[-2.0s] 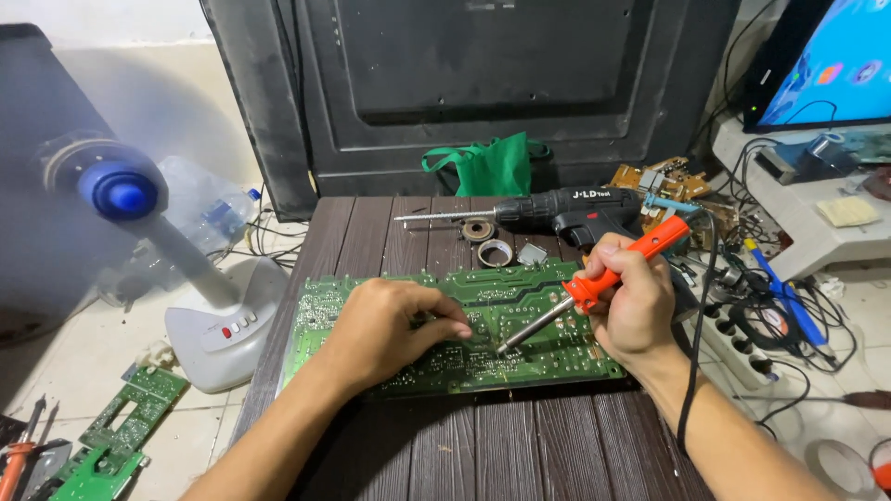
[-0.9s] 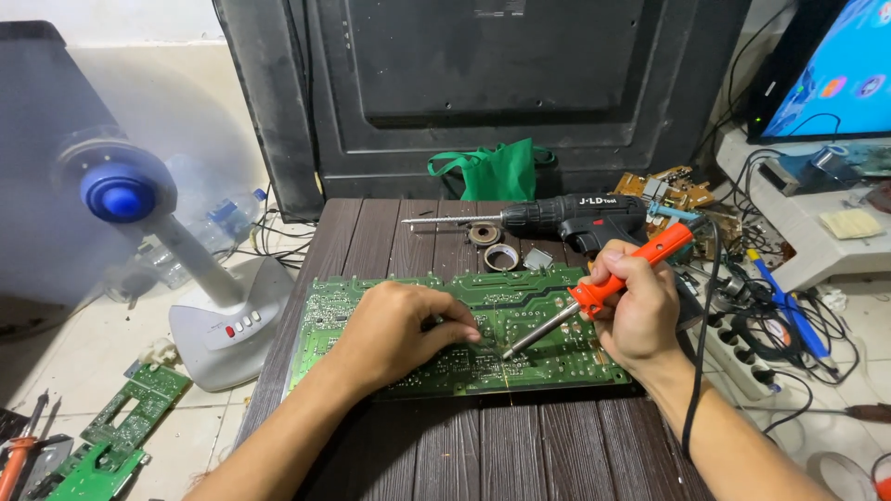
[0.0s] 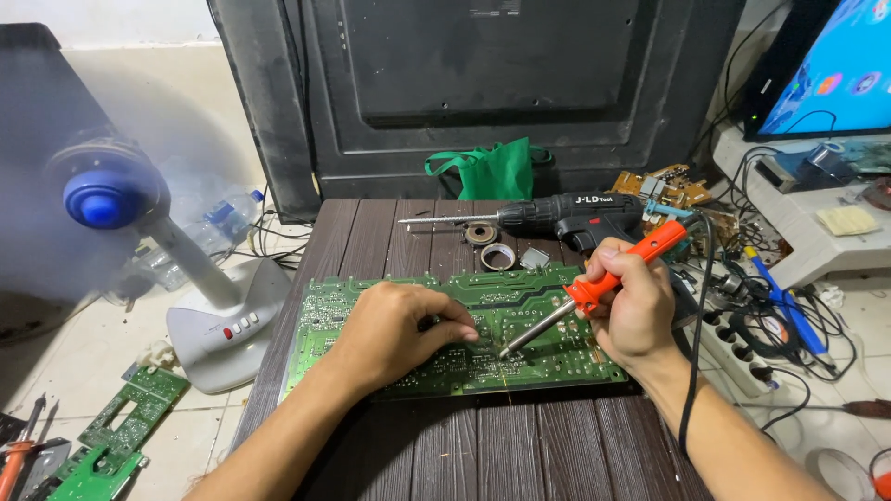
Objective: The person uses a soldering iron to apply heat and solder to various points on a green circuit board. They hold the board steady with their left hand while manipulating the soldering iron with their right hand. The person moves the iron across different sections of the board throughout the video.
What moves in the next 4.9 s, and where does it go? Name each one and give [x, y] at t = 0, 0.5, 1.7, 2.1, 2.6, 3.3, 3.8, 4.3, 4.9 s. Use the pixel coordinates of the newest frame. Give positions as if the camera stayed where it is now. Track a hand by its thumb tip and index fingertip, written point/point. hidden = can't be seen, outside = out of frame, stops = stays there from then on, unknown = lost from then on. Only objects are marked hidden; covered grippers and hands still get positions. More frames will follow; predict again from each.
left hand: [470, 332]/[469, 323] [469, 333]/[468, 327] [469, 330]/[469, 324] [469, 330]/[469, 324] [471, 332]/[469, 326] [474, 335]/[470, 332] [480, 342]/[471, 333] [485, 344]/[474, 335] [487, 345]/[475, 336]

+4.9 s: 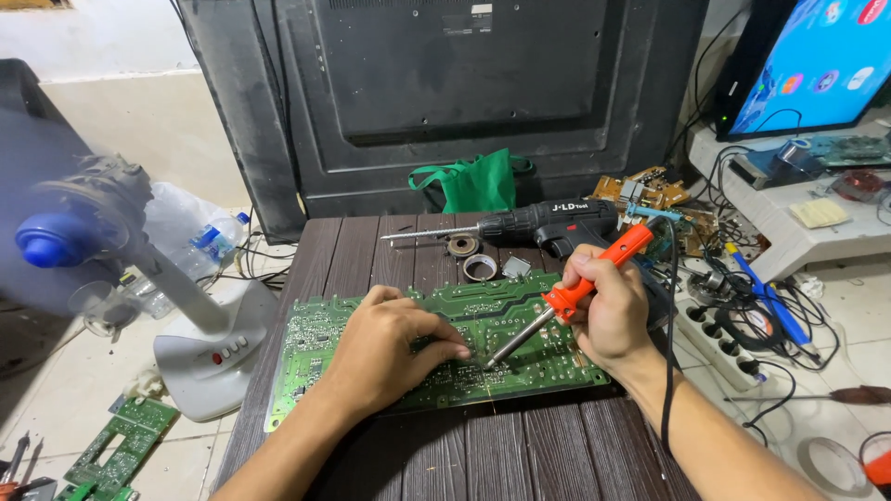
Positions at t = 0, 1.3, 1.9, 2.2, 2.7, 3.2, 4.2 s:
thin solder wire: [493, 408] [493, 408] [490, 438] [488, 432] [490, 403] [490, 390] [497, 397]
left hand: [471, 357]/[459, 348] [454, 348]/[450, 343] [467, 452]/[456, 431] [475, 406]/[458, 403] [501, 416]/[470, 425] [514, 410]/[480, 406] [511, 417]/[509, 409]

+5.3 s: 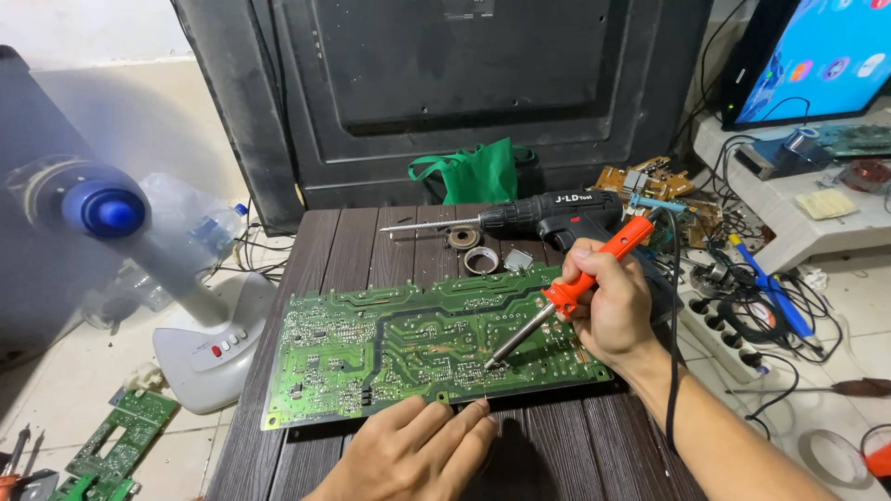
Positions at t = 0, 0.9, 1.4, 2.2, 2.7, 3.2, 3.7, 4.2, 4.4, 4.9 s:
left hand: [489, 425]/[480, 426] [488, 425]/[482, 425] [490, 434]/[487, 427] [490, 433]/[488, 430] [499, 436]/[494, 428] stops

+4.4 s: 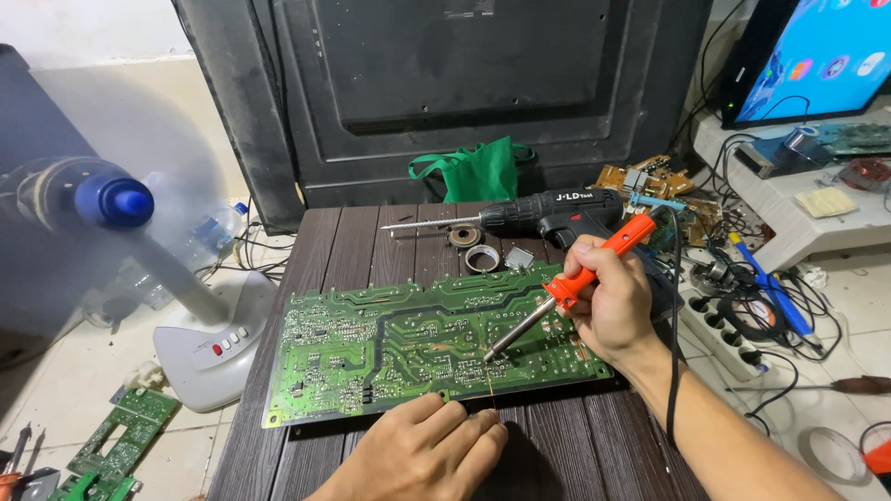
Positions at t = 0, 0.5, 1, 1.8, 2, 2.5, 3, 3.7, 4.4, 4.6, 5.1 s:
orange-handled soldering iron: [571, 287] [571, 284] [570, 284] [571, 283] [571, 283] [573, 280] [573, 281] [578, 269] [576, 254] [576, 246] [570, 246]
left hand: [502, 435]/[494, 428] [503, 431]/[493, 430] [502, 433]/[494, 429] [502, 430]/[492, 428] [501, 428]/[492, 427] [499, 433]/[492, 429] [499, 426]/[491, 428] [498, 426]/[487, 429] [431, 374]/[420, 384] [390, 347]/[380, 355] [352, 382]/[388, 344]
right hand: [581, 251]/[574, 279] [583, 249]/[573, 274] [581, 249]/[576, 275] [583, 250]/[574, 275] [583, 248]/[573, 275] [588, 246]/[578, 270] [588, 248]/[577, 272] [599, 233]/[587, 262] [603, 221]/[578, 247] [613, 220]/[579, 237] [603, 227]/[570, 239]

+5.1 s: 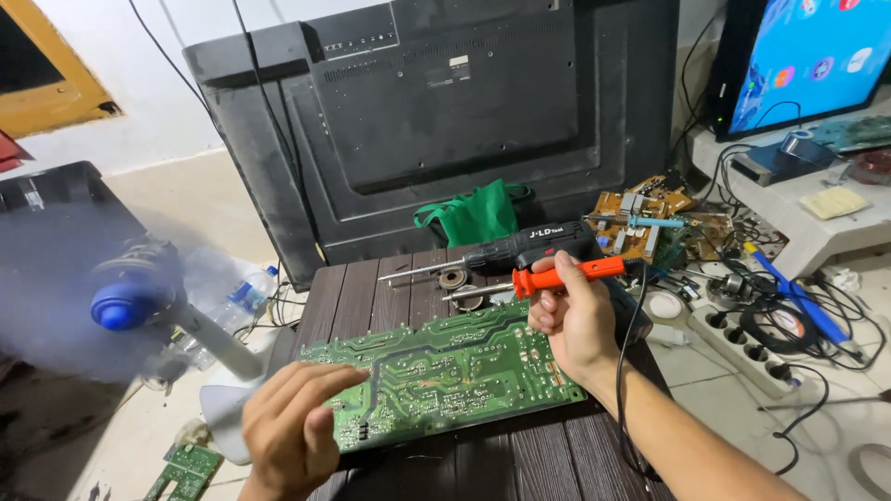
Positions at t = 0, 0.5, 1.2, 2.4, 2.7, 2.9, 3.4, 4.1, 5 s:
left hand: [320, 412]/[364, 381] [459, 404]/[442, 408] [414, 395]/[412, 396] [411, 404]/[415, 398] [410, 411]/[420, 410] [410, 409]/[422, 408] [407, 407]/[420, 406] [398, 455]/[410, 450] [417, 463]/[405, 466]

